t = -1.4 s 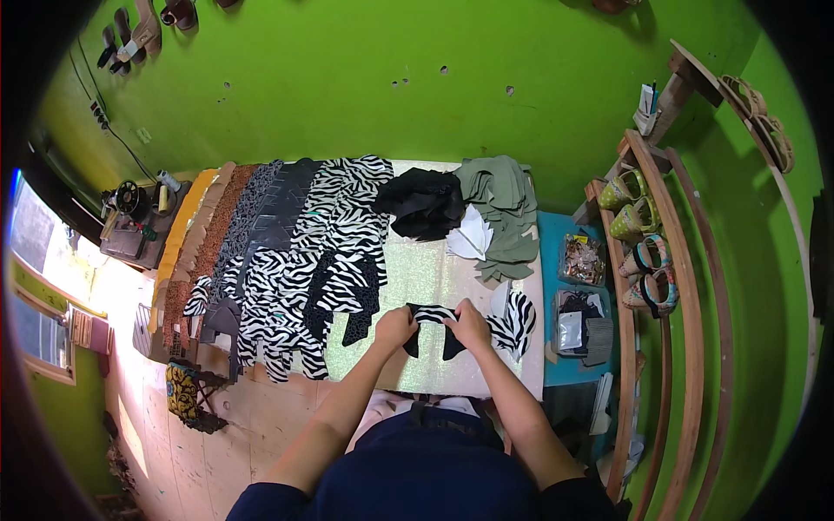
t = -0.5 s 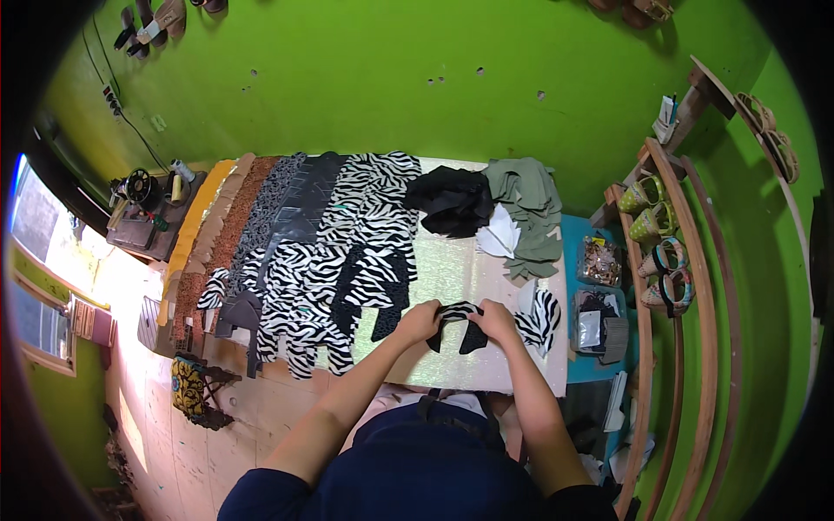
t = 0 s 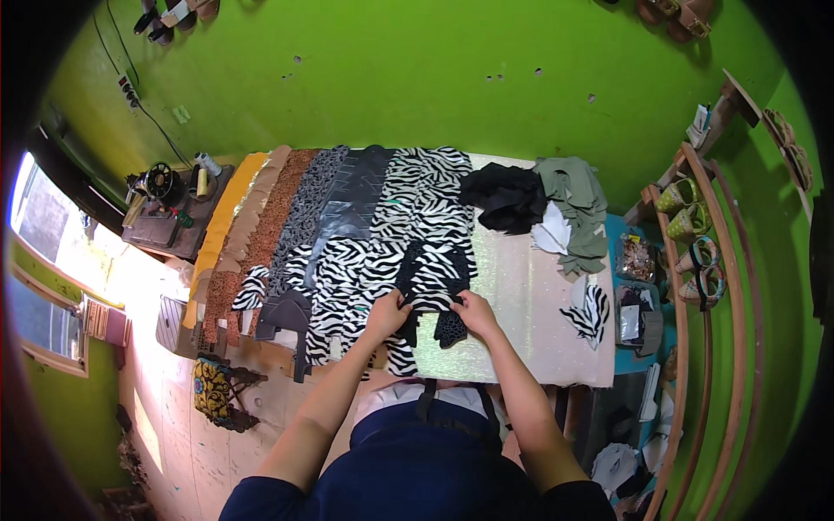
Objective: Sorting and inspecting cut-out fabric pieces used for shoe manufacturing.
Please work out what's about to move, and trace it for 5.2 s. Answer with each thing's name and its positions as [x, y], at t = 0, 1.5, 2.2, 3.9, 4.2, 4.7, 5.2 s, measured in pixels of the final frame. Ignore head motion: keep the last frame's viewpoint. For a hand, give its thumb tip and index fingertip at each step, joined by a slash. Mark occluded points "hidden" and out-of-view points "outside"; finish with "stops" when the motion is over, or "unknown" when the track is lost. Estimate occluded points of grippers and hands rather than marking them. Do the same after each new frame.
black U-shaped fabric cut-out: hidden [493, 208] [533, 221] [551, 290] [538, 289] [538, 289] [528, 289]
zebra-print fabric strip: hidden hidden hidden [571, 288] [559, 301] [514, 286] [511, 287]
left hand: [411, 307]/[398, 306] [477, 229]/[468, 212] [508, 225]/[499, 218] [545, 290]/[541, 272] [544, 293]/[538, 288] [504, 287]/[495, 287] [498, 292]/[490, 291]
right hand: [451, 306]/[457, 299] [498, 204]/[498, 199] [543, 216]/[543, 210] [571, 277]/[565, 273] [559, 285]/[549, 285] [526, 282]/[527, 281] [524, 285]/[528, 281]

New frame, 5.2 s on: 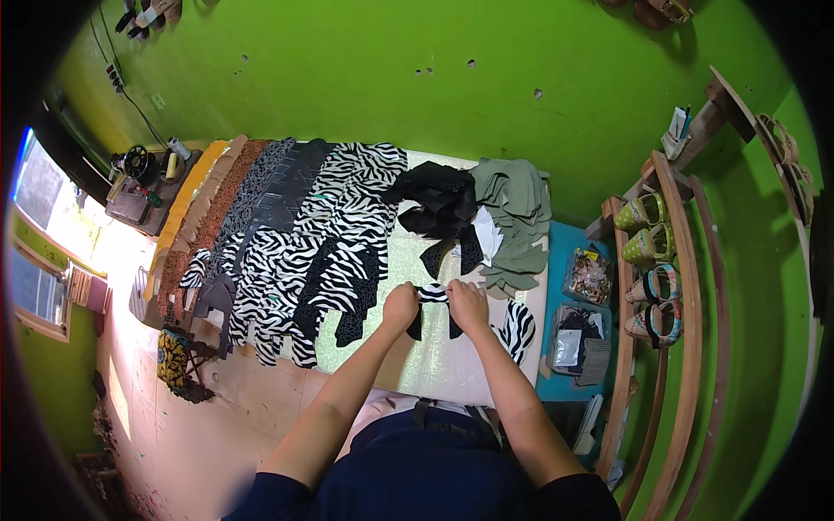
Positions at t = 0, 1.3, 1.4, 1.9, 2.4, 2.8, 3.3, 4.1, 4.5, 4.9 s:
black U-shaped fabric cut-out: [434, 300] [401, 309] [381, 310] [339, 309] [352, 304] hidden hidden hidden hidden hidden
zebra-print fabric strip: [434, 293] [410, 298] [391, 299] [345, 303] hidden hidden hidden hidden hidden hidden
black U-shaped fabric cut-out: [453, 244] [453, 244] [453, 244] [453, 244] [453, 244] [446, 242] [446, 230] [453, 316] stops
left hand: [420, 297]/[412, 295] [390, 297]/[387, 291] [370, 297]/[367, 288] [327, 306]/[321, 299] [358, 292]/[356, 284] [411, 273]/[409, 271] [441, 254]/[445, 235] [429, 292]/[429, 280] [465, 317]/[465, 307] [469, 314]/[474, 311]
right hand: [448, 293]/[453, 289] [433, 301]/[438, 279] [415, 305]/[420, 282] [366, 315]/[367, 294] [386, 293]/[392, 301] [459, 250]/[470, 236] [454, 249]/[457, 244] [467, 302]/[475, 290] [480, 344]/[486, 323] [482, 330]/[482, 309]

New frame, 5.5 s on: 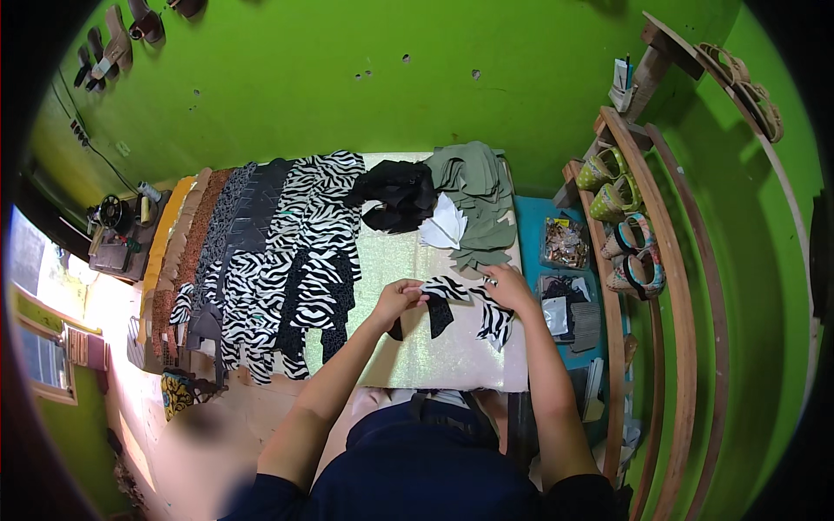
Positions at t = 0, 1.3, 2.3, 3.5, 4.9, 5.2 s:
black U-shaped fabric cut-out: [427, 305] [418, 287] [281, 319] [245, 353] hidden hidden
zebra-print fabric strip: [447, 288] [419, 295] [353, 301] [331, 321] hidden hidden
black U-shaped fabric cut-out: hidden hidden hidden hidden [392, 194] [413, 230]
left hand: [421, 290]/[425, 286] [396, 296]/[393, 287] [329, 306]/[324, 301] [323, 334]/[320, 332] [388, 225]/[368, 196] [396, 246]/[401, 221]
right hand: [482, 284]/[486, 274] [433, 297]/[439, 283] [366, 310]/[372, 307] [346, 337]/[337, 326] [415, 188]/[412, 193] [433, 214]/[427, 218]

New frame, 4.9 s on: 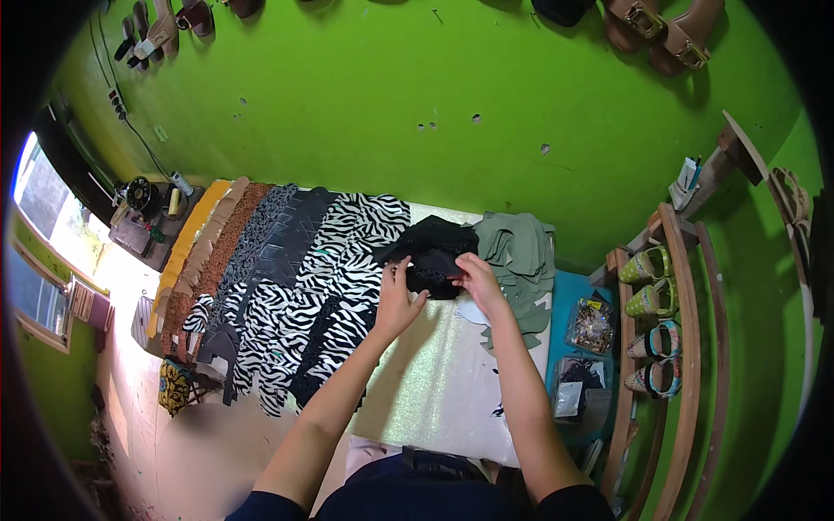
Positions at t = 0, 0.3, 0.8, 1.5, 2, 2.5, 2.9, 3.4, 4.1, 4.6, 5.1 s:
black U-shaped fabric cut-out: [435, 267] [450, 307] [416, 359] [437, 374] [449, 385] [449, 385] [440, 376] [442, 373] [443, 372] [428, 375] [352, 385]
zebra-print fabric strip: hidden hidden hidden [514, 384] [514, 382] [453, 364] [441, 365] [444, 365] [445, 365] [431, 368] [353, 373]
left hand: [424, 292]/[408, 259] [429, 315]/[439, 293] [411, 352]/[408, 348] [416, 366]/[414, 348] [447, 365]/[447, 351] [442, 360]/[442, 361] [428, 366]/[422, 365] [428, 363]/[423, 360] [429, 361]/[429, 351] [412, 367]/[400, 340] [330, 375]/[321, 350]
right hand: [458, 260]/[454, 264] [472, 288]/[465, 291] [423, 364]/[423, 351] [469, 376]/[482, 366] [509, 371]/[515, 365] [452, 378]/[460, 356] [453, 374]/[461, 373] [452, 376]/[463, 377] [452, 379]/[466, 368] [444, 375]/[455, 362] [371, 379]/[378, 362]

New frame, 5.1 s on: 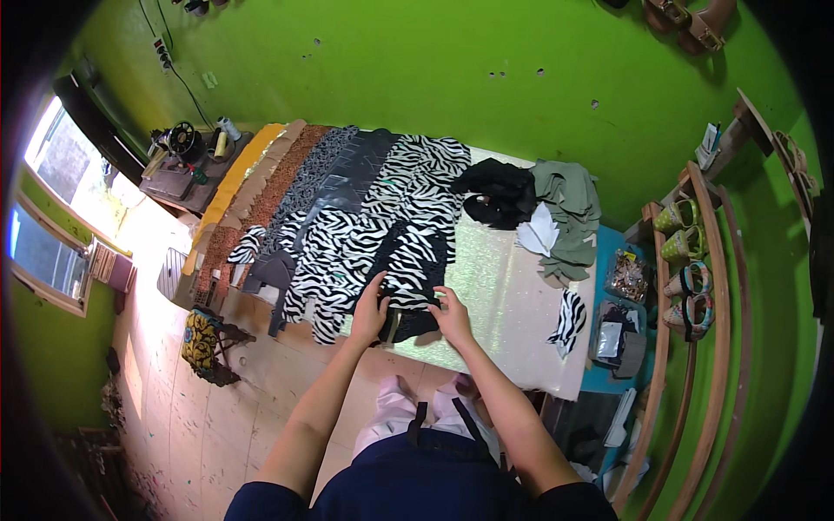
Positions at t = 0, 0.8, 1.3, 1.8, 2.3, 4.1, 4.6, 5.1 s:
black U-shaped fabric cut-out: [409, 311] [391, 316] hidden hidden hidden hidden hidden hidden
zebra-print fabric strip: [410, 300] [393, 304] hidden hidden hidden hidden hidden hidden
black U-shaped fabric cut-out: hidden hidden hidden [489, 215] [489, 214] [502, 301] [506, 308] [519, 310]
left hand: [388, 301]/[382, 274] [384, 325]/[388, 303] [422, 301]/[421, 287] [482, 252]/[480, 241] [482, 244]/[479, 220] [503, 295]/[510, 288] [485, 307]/[483, 299] [505, 307]/[507, 290]
right hand: [427, 307]/[434, 290] [391, 331]/[403, 306] [422, 306]/[423, 297] [498, 240]/[500, 226] [499, 227]/[499, 221] [514, 292]/[501, 280] [514, 312]/[513, 307] [556, 309]/[578, 302]

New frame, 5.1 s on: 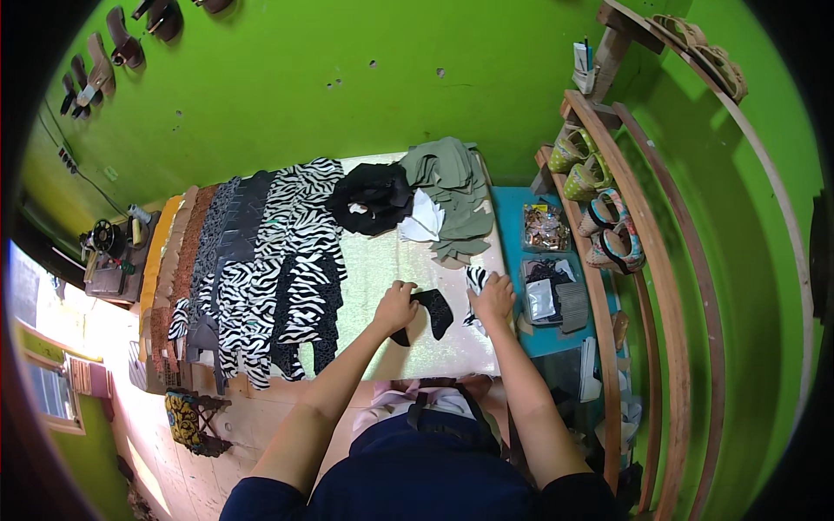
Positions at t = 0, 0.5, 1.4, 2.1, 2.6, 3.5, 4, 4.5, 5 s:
black U-shaped fabric cut-out: [427, 302] [421, 309] [410, 306] [413, 308] [406, 315] [310, 342] [322, 339] hidden hidden
zebra-print fabric strip: [478, 287] [467, 301] [409, 300] [411, 300] [404, 305] [309, 334] [322, 330] hidden hidden
left hand: [416, 304]/[413, 286] [450, 287]/[446, 268] [397, 309]/[390, 314] [392, 311]/[392, 299] [383, 316]/[377, 309] [294, 340]/[287, 318] [314, 334]/[312, 329] [363, 266]/[360, 254] [381, 236]/[374, 217]
right hand: [472, 288]/[493, 274] [460, 289]/[456, 278] [423, 304]/[431, 297] [424, 305]/[433, 292] [412, 312]/[424, 294] [332, 341]/[329, 337] [336, 339]/[333, 334] [375, 253]/[382, 235] [375, 202]/[375, 207]

